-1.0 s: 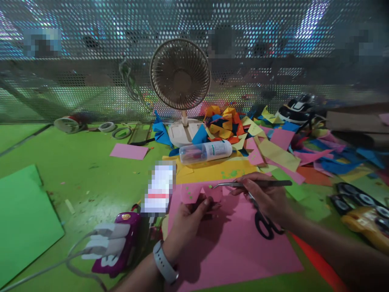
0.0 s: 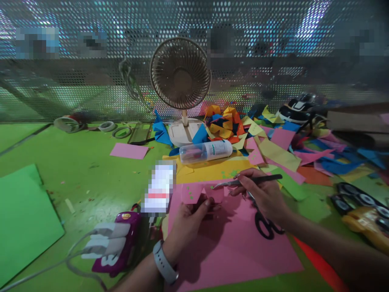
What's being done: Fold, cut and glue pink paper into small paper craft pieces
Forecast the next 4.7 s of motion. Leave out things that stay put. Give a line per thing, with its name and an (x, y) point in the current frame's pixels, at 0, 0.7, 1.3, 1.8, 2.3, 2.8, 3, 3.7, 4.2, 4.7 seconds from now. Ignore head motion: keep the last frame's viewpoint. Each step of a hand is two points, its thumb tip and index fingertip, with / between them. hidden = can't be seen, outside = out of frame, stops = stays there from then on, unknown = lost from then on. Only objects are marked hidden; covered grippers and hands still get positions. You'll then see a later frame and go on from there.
metal tweezers: (247, 181) (249, 180) (249, 180) (249, 179) (250, 180) (249, 185) (244, 192) (248, 191) (262, 203) (251, 241)
small folded pink paper card: (202, 194) (202, 194) (203, 194) (203, 195) (203, 195) (210, 199) (209, 201) (212, 203) (211, 202) (204, 198)
left hand: (214, 201)/(213, 200) (214, 201)/(213, 201) (214, 202)/(214, 201) (216, 202)/(214, 202) (216, 202)/(214, 204) (220, 208)/(219, 208) (225, 213)/(224, 210) (227, 215)/(222, 216) (223, 212)/(219, 209) (217, 206)/(215, 203)
right hand: (240, 178)/(239, 179) (241, 176)/(240, 179) (240, 175)/(239, 178) (240, 174)/(240, 178) (239, 177)/(239, 178) (235, 186)/(231, 178) (226, 205)/(224, 189) (228, 197)/(226, 189) (245, 199)/(237, 184) (258, 255)/(239, 244)

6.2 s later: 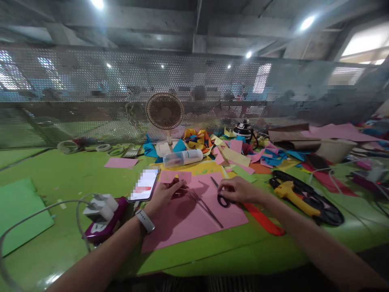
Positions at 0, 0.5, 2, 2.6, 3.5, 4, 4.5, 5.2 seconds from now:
metal tweezers: (207, 208) (204, 206) (210, 183) (210, 189) stops
yellow hot glue gun: (294, 197) (294, 197) (294, 197) (294, 194) (224, 171) (214, 184) stops
right hand: (221, 194)/(219, 194) (212, 218)/(200, 208) (209, 186)/(202, 183) (299, 199)/(301, 192) (214, 181)/(216, 179) (208, 196)/(210, 192) (206, 194)/(210, 192) (205, 192)/(209, 192)

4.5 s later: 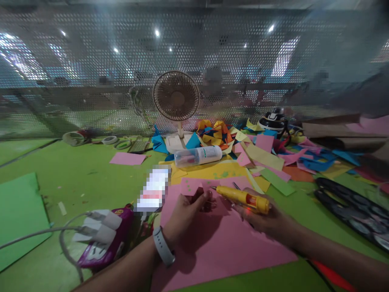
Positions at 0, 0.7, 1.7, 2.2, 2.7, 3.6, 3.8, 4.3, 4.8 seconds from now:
metal tweezers: (237, 202) (237, 202) (237, 202) (237, 202) (237, 202) (237, 202) (237, 202) (239, 203) (245, 193)
yellow hot glue gun: (244, 198) (243, 199) (243, 198) (243, 199) (242, 200) (332, 195) (364, 212) (369, 222) (369, 222)
right hand: (236, 214)/(241, 210) (235, 211)/(240, 211) (236, 210)/(240, 210) (236, 210)/(239, 209) (236, 209)/(238, 210) (327, 204)/(331, 195) (362, 221)/(368, 210) (261, 229)/(263, 215) (271, 198)/(254, 195)

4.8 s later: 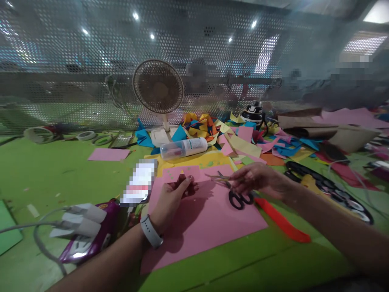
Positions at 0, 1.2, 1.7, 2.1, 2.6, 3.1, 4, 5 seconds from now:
metal tweezers: (226, 178) (225, 158) (225, 158) (228, 155) (225, 164) (225, 164) stops
left hand: (194, 179)/(193, 183) (197, 179)/(196, 183) (197, 178)/(197, 183) (196, 178)/(195, 183) (197, 180)/(197, 185) (198, 181)/(198, 186) stops
right hand: (246, 179)/(233, 179) (216, 159)/(215, 161) (216, 159)/(216, 160) (218, 157)/(217, 159) (214, 168)/(211, 168) (214, 168)/(211, 166) (215, 164)/(213, 164) (216, 162)/(218, 162)

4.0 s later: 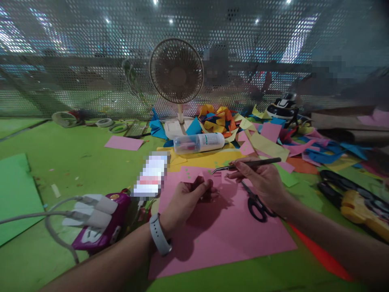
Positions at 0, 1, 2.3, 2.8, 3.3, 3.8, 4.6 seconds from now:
metal tweezers: (248, 164) (251, 163) (254, 170) (254, 175) (255, 174) (254, 173) (249, 169)
right hand: (237, 165)/(233, 165) (239, 163)/(239, 163) (238, 170)/(239, 171) (237, 176)/(237, 175) (239, 176)/(239, 172) (237, 174)/(238, 173) (237, 168)/(236, 168)

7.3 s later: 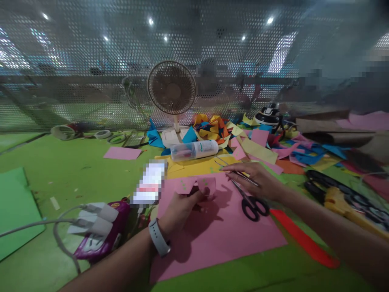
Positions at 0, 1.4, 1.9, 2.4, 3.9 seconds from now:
metal tweezers: (239, 174) (234, 214) stops
yellow hot glue gun: (346, 207) (334, 200) (293, 170) hidden (238, 195)
small folded pink paper card: (196, 186) (197, 180) (197, 179) stops
right hand: (232, 176)/(222, 172) (331, 208)/(339, 202) (295, 183)/(287, 178) unknown

